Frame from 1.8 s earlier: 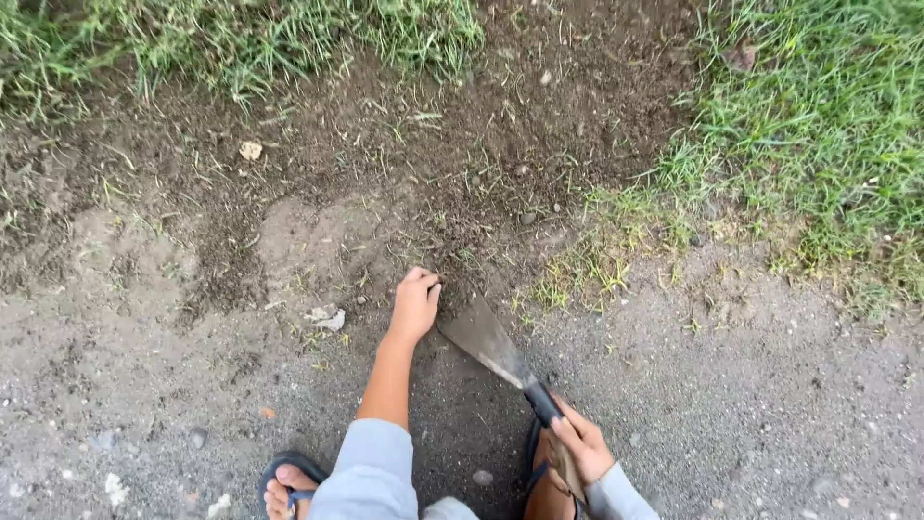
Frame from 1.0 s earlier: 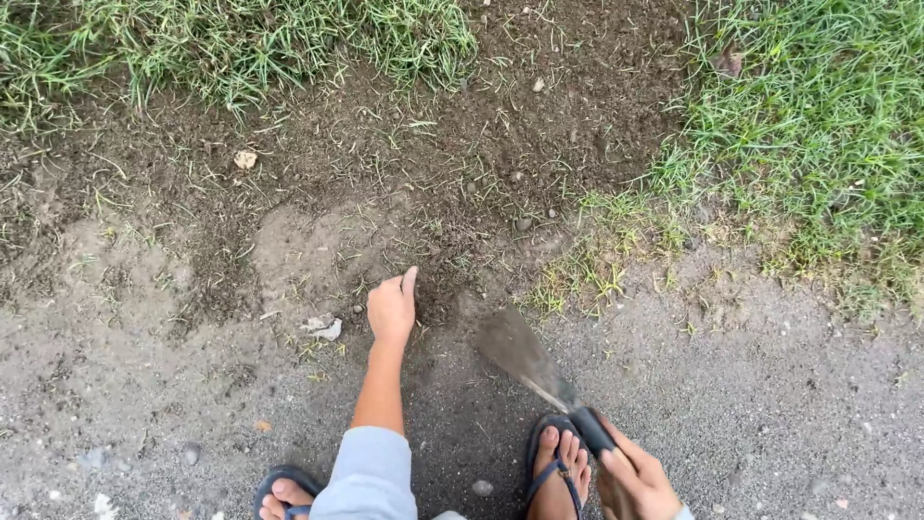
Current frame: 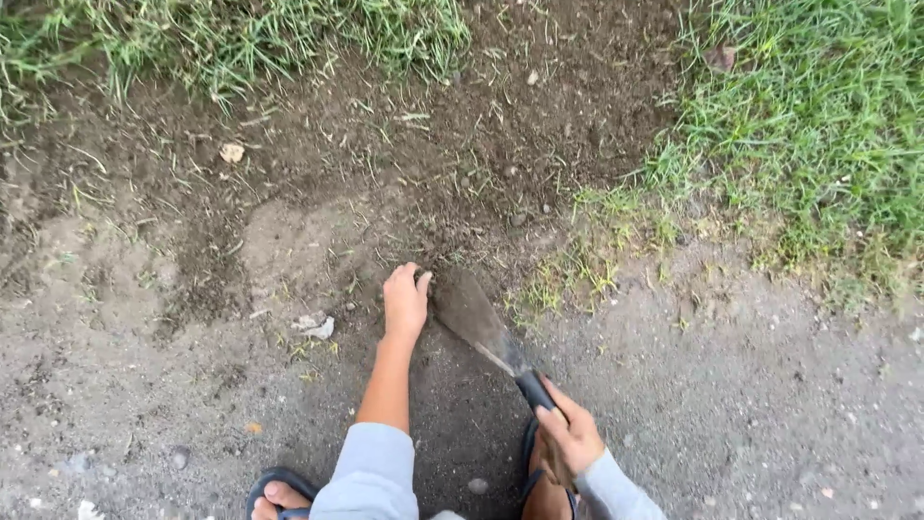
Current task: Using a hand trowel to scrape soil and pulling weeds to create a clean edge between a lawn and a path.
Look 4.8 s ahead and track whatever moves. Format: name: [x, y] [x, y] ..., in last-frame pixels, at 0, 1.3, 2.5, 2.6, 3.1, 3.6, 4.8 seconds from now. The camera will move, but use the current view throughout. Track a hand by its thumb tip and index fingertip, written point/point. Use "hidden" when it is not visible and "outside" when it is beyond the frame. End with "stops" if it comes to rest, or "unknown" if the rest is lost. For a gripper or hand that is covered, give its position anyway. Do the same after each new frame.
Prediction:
hand trowel with wooden handle: [513, 360] [535, 311] [576, 409] [579, 410] [552, 366] [569, 396] [614, 379]
left hand: [427, 272]/[419, 276] [441, 256]/[444, 239] [511, 298]/[513, 289] [512, 297]/[511, 286] [504, 306]/[504, 284] [498, 292]/[504, 283] [520, 326]/[502, 298]
right hand: [540, 408]/[539, 376] [555, 358]/[556, 333] [605, 463]/[603, 438] [603, 464]/[600, 437] [574, 413]/[574, 394] [592, 445]/[590, 423] [626, 443]/[636, 400]

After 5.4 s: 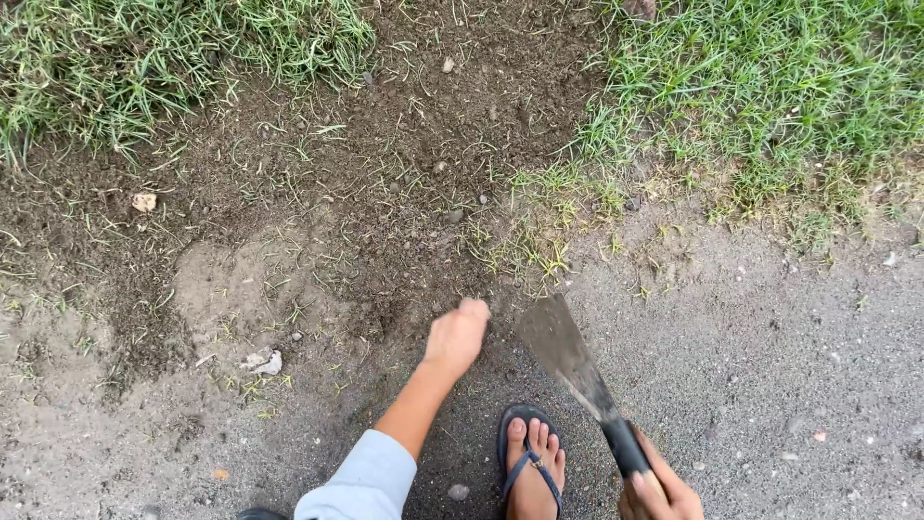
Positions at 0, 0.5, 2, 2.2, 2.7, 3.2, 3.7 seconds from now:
hand trowel with wooden handle: [602, 404] [568, 387] [615, 434] [585, 398] [598, 367] [571, 296] [577, 360]
left hand: [465, 316]/[475, 332] [464, 275]/[478, 236] [513, 293]/[507, 277] [510, 270]/[503, 273] [528, 277]/[533, 262] [518, 258]/[520, 231] [521, 263]/[516, 246]
right hand: [633, 475]/[631, 434] [594, 445]/[592, 413] [635, 478]/[628, 439] [601, 454]/[603, 427] [616, 420]/[618, 389] [583, 337]/[589, 313] [589, 406]/[595, 384]

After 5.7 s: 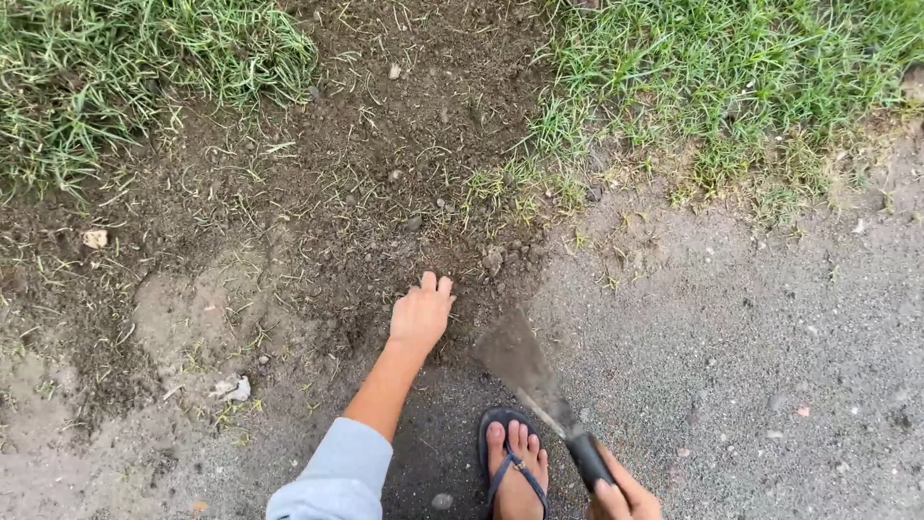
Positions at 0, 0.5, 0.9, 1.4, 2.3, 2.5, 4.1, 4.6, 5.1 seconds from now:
hand trowel with wooden handle: hidden [568, 361] [572, 396] [517, 374] [595, 352] [572, 318] hidden [566, 317] [562, 308]
left hand: [451, 301]/[436, 289] [421, 262]/[420, 261] [424, 297]/[429, 296] [373, 290]/[365, 288] [466, 266]/[469, 271] [455, 224]/[459, 253] [454, 214]/[454, 222] [469, 216]/[466, 226] [473, 217]/[468, 224]

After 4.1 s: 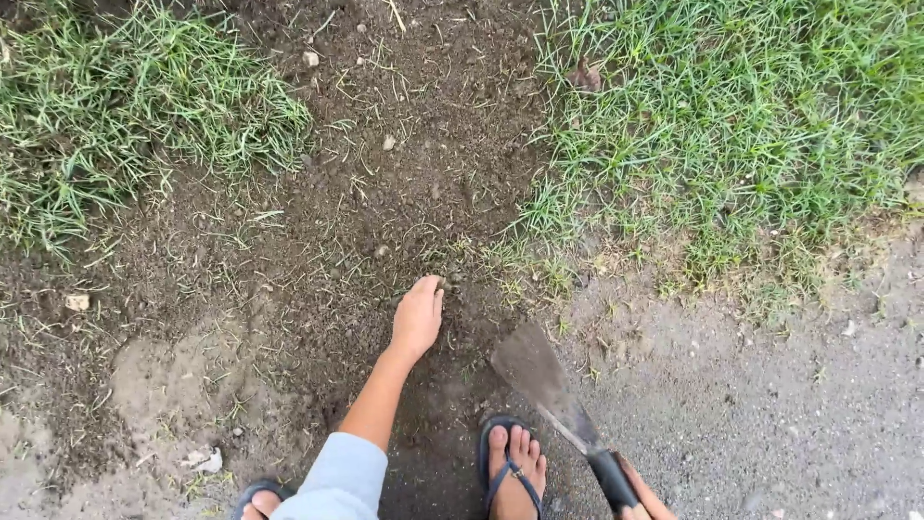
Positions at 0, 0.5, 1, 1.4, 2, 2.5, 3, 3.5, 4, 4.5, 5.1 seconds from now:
hand trowel with wooden handle: hidden [545, 405] [541, 398] [538, 392] [528, 379] [537, 371] [549, 404] [539, 386] [536, 363] [546, 370] [559, 378]
left hand: [441, 290]/[442, 296] [457, 292]/[453, 299] [461, 292]/[456, 297] [465, 295]/[457, 290] [473, 301]/[458, 301] [451, 289]/[452, 290] [448, 282]/[438, 284] [461, 284]/[473, 263] [462, 289]/[475, 261] [452, 276]/[459, 269] [453, 274]/[459, 268]

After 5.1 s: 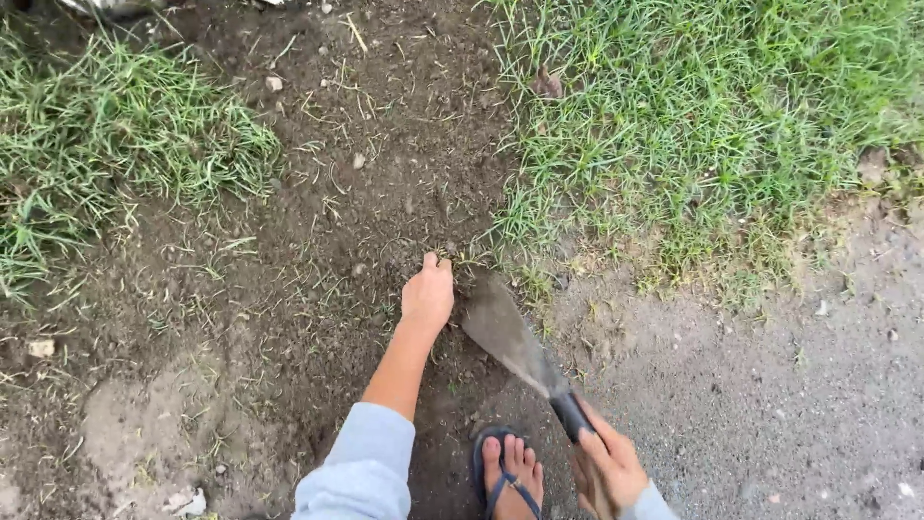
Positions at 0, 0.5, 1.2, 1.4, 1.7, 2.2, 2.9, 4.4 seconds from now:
hand trowel with wooden handle: [550, 381] [498, 300] [539, 338] [535, 331] [535, 328] [545, 331] [539, 332] [535, 358]
clump of uprooted weeds: [456, 259] [447, 218] [439, 234] [432, 207] [439, 258] [410, 265] [432, 279] [404, 260]
left hand: [437, 287]/[442, 280] [420, 283]/[432, 258] [447, 246]/[434, 257] [436, 228]/[438, 215] [443, 265]/[442, 271] [413, 273]/[419, 281] [446, 294]/[448, 290] [422, 277]/[420, 254]
right hand: [578, 433]/[571, 399] [517, 335]/[520, 316] [588, 409]/[591, 362] [580, 388]/[580, 345] [584, 382]/[583, 340] [594, 385]/[595, 348] [585, 392]/[590, 352] [576, 431]/[584, 386]

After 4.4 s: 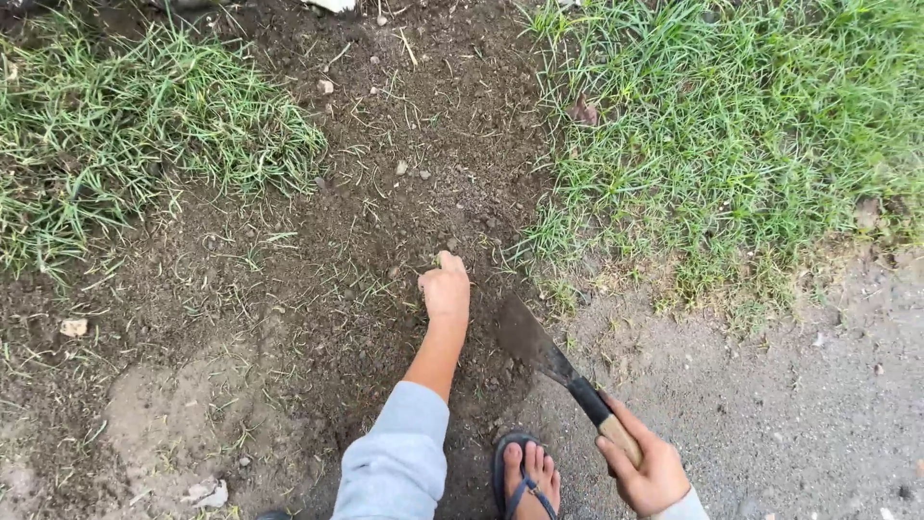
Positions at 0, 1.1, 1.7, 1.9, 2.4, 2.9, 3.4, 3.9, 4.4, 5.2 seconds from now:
clump of uprooted weeds: [440, 267] [427, 275] [410, 261] [448, 307] [364, 278] [400, 293] [418, 290] [394, 272] [383, 330] [410, 302]
left hand: [449, 286]/[448, 262] [449, 283]/[436, 277] [417, 262]/[417, 270] [476, 337]/[469, 307] [371, 294]/[372, 282] [385, 275]/[387, 275] [452, 323]/[445, 298] [433, 292]/[430, 297] [385, 349]/[388, 317] [426, 322]/[426, 305]
right hand: [602, 444]/[609, 401] [603, 443]/[610, 395] [595, 445]/[602, 395] [597, 444]/[604, 395] [596, 444]/[604, 394] [591, 447]/[600, 395] [593, 446]/[602, 393] [593, 443]/[602, 392] [590, 446]/[598, 393] [586, 453]/[596, 397]

